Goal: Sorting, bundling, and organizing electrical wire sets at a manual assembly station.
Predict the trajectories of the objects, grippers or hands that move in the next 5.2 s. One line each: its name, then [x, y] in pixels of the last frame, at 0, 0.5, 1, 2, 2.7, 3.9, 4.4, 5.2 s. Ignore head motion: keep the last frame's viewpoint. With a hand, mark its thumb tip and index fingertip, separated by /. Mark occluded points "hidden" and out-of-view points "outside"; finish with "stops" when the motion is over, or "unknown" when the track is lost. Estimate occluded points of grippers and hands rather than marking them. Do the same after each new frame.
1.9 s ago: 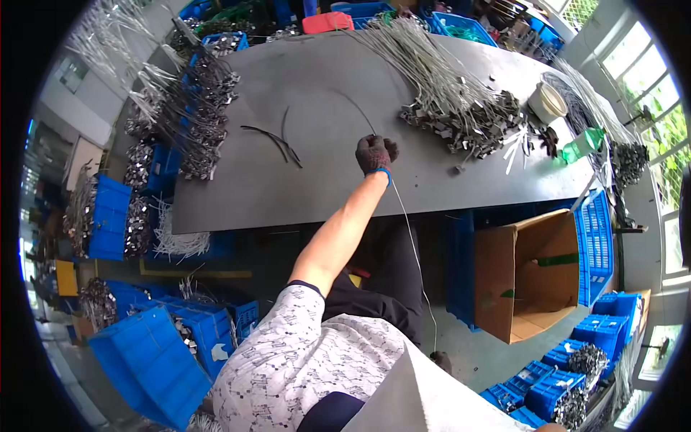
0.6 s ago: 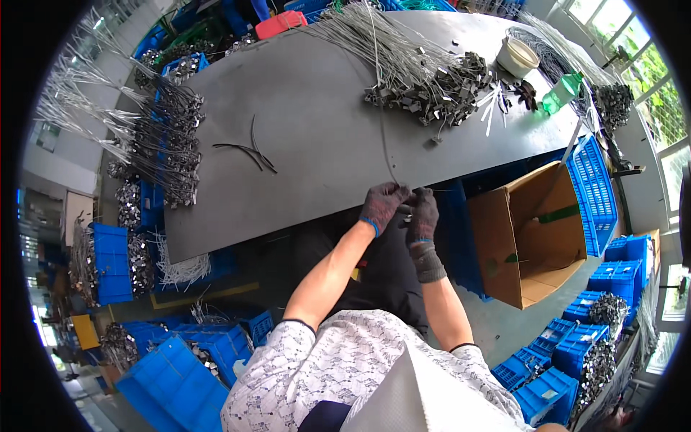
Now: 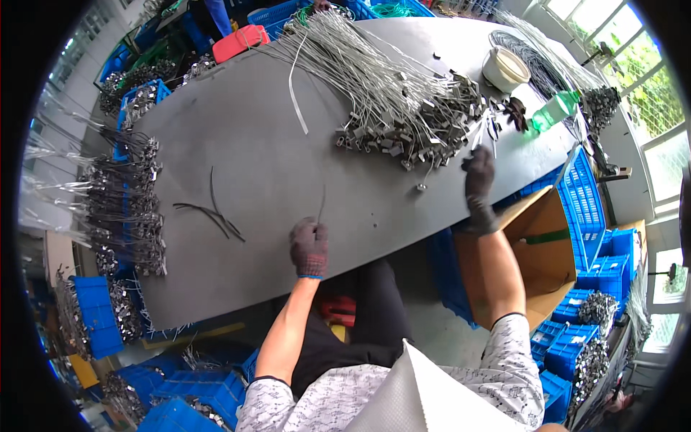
white wire with metal clip: [307, 132] [289, 125] stops
thin black sleeve: [323, 200] [323, 176] stops
white wire with metal clip: hidden hidden hidden hidden [451, 241] [412, 254] [417, 244] [288, 180]
thin black sleeve: [214, 200] [214, 200] [214, 200] [214, 200] [239, 180] [241, 97] [389, 168] [334, 216]
left hand: [326, 225]/[318, 220] [305, 228]/[293, 216] [322, 221]/[310, 210] [352, 230]/[338, 226] [264, 217]/[261, 218] [320, 121]/[324, 125] [402, 191]/[400, 194] [371, 245]/[369, 251]
right hand: [483, 151]/[478, 151] [487, 94]/[487, 100] [460, 123]/[455, 122] [405, 174]/[413, 176] [478, 365]/[479, 365] [468, 354]/[468, 352] [456, 350]/[452, 346] [393, 240]/[384, 239]

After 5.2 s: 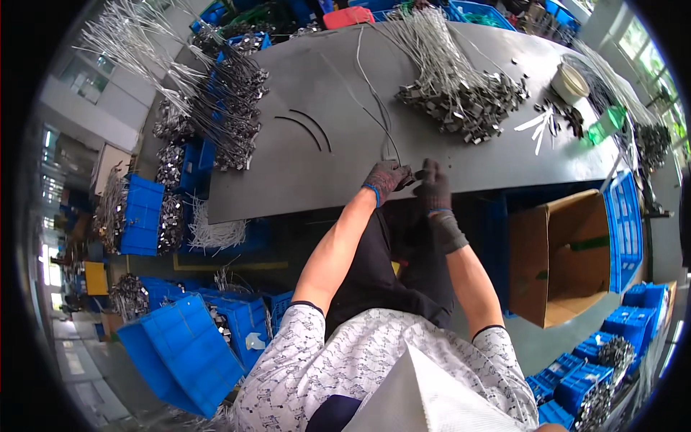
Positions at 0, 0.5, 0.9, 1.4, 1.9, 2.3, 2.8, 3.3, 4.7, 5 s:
white wire with metal clip: [360, 104] [359, 81] stops
thin black sleeve: [387, 134] [368, 119] stops
white wire with metal clip: hidden hidden [480, 152] [474, 214] [459, 238] [450, 221] [415, 90] [391, 86] stops
thin black sleeve: [316, 124] [310, 119] [312, 124] [441, 160] [399, 67] [422, 126] [431, 139] [400, 131] stops
thin black sleeve: [303, 126] [303, 126] [303, 126] [303, 126] [303, 126] [303, 126] [303, 126] [298, 125] [410, 79] [435, 124]
left hand: [410, 166]/[408, 174] [324, 147]/[320, 152] [331, 151]/[329, 155] [461, 205]/[461, 202] [440, 116]/[443, 123] [441, 163]/[440, 169] [444, 190]/[443, 193] [320, 145]/[307, 147] [449, 123]/[448, 125] [452, 164]/[450, 166]
right hand: [427, 163]/[422, 165] [460, 121]/[468, 118] [479, 244]/[481, 236] [455, 355]/[457, 350] [462, 366]/[461, 361] [468, 358]/[467, 355] [452, 187]/[448, 186] [464, 148]/[481, 143] [467, 360]/[467, 358] [471, 360]/[471, 358]

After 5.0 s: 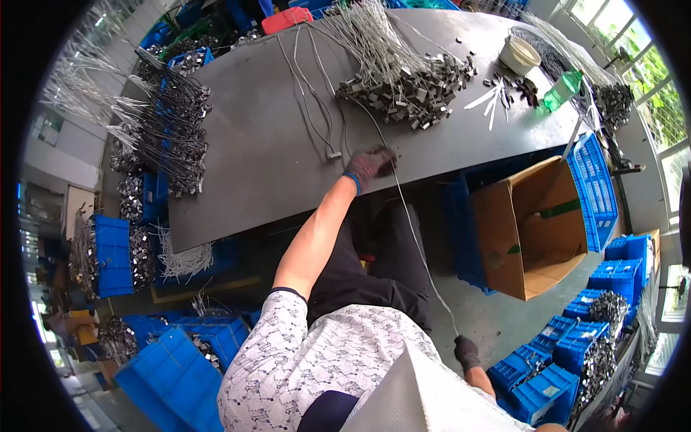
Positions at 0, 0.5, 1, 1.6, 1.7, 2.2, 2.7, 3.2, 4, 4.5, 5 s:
white wire with metal clip: [408, 216] [367, 98] hidden hidden hidden hidden hidden hidden hidden hidden hidden
thin black sleeve: [373, 119] [374, 150] hidden hidden hidden hidden hidden hidden hidden hidden hidden
blue plastic crate of black sleeves: [171, 380] [171, 380] [171, 380] [182, 317] [181, 315] [174, 320] [190, 328] [195, 333] [187, 328] stops
bunch of black sleeves: hidden hidden hidden hidden hidden hidden hidden hidden [186, 350] [181, 354] [172, 357]
left hand: [397, 156]/[396, 158] [398, 190]/[398, 193] [295, 153]/[299, 150] [153, 299]/[159, 312] [171, 297]/[177, 308] [201, 299]/[195, 297] [201, 326]/[198, 334] [202, 331]/[199, 337] [185, 340]/[188, 346] [179, 347]/[184, 355] [176, 353]/[179, 364]
right hand: [458, 343]/[457, 340] [400, 191]/[402, 183] [358, 171]/[356, 166] [301, 183]/[297, 181] [308, 182]/[304, 179] [304, 182]/[306, 181] [327, 181]/[332, 180] [311, 182]/[316, 179] [298, 185]/[303, 185] [312, 188]/[315, 185] [317, 188]/[319, 187]

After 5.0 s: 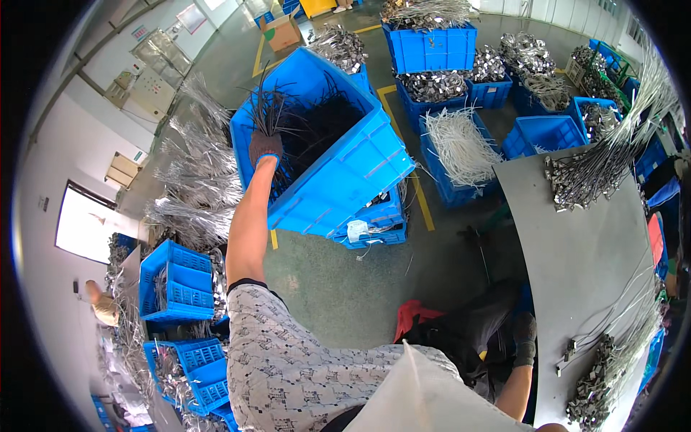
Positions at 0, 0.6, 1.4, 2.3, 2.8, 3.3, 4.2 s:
bunch of black sleeves: [268, 127] [251, 107] [235, 81] outside [679, 274] [611, 238] [616, 319]
left hand: [275, 133]/[262, 137] [258, 112]/[246, 117] [240, 91]/[230, 98] unknown
right hand: [518, 318]/[519, 319] [511, 323]/[517, 321] [510, 334]/[515, 331] [518, 354]/[520, 348] outside outside outside

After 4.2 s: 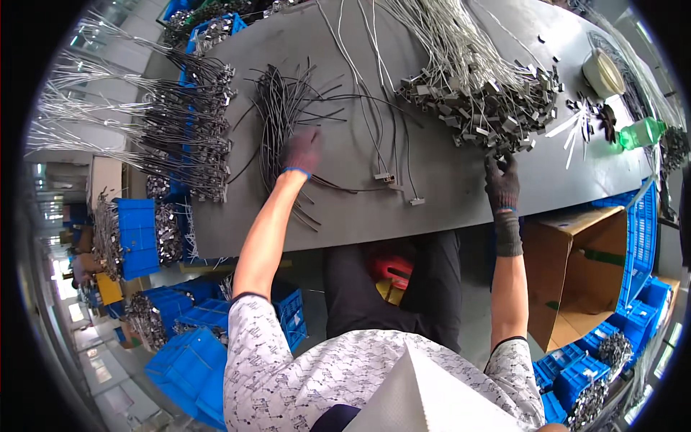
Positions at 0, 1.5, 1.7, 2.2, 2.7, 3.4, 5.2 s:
white wire with metal clip: hidden [459, 238] [484, 270] [465, 248] [444, 187] [416, 97] hidden
thin black sleeve: hidden [447, 199] [491, 218] [465, 191] [429, 158] [425, 156] hidden
left hand: [319, 136]/[316, 132] [450, 223]/[452, 231] [496, 249]/[497, 249] [411, 122]/[412, 125] [456, 204]/[458, 209] [422, 208]/[423, 204] [482, 237]/[480, 237]
right hand: [491, 160]/[503, 153] [453, 371]/[453, 368] [447, 384]/[446, 382] [471, 355]/[470, 354] [466, 322]/[467, 315] [418, 209]/[422, 200] [459, 380]/[460, 376]

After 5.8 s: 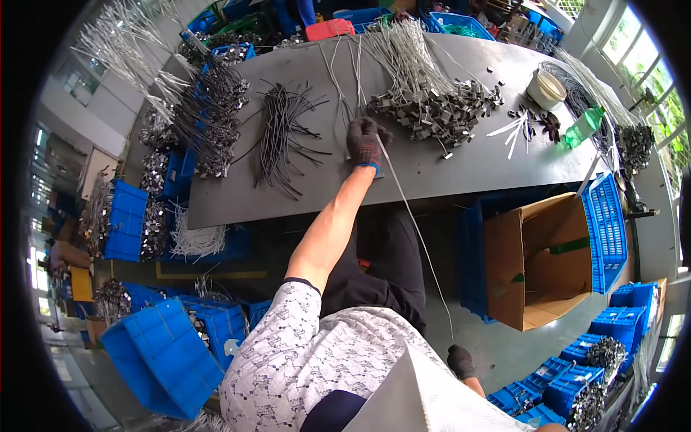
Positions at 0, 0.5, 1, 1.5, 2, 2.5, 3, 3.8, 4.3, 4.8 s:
white wire with metal clip: [421, 238] [419, 217] [377, 93] hidden hidden hidden hidden hidden hidden hidden
thin black sleeve: [411, 166] [400, 147] [394, 143] hidden hidden hidden hidden hidden hidden hidden
white wire with metal clip: hidden hidden hidden hidden [439, 169] [436, 243] [422, 237] hidden hidden hidden
thin black sleeve: hidden hidden hidden hidden [309, 159] [414, 170] hidden hidden hidden hidden
left hand: [371, 116]/[372, 120] [413, 192]/[415, 193] [407, 185]/[407, 192] [315, 153]/[310, 160] [325, 180]/[326, 184] [436, 205]/[436, 207] [402, 143]/[400, 139] [357, 167]/[357, 170] [335, 155]/[331, 157] [335, 182]/[334, 183]
right hand: [451, 355]/[450, 351] [444, 344]/[442, 340] [408, 195]/[413, 190] [432, 149]/[443, 143] [443, 253]/[443, 251] [434, 370]/[432, 366] [446, 360]/[443, 356] [412, 164]/[426, 151] [447, 154]/[455, 148] [471, 175]/[475, 168]

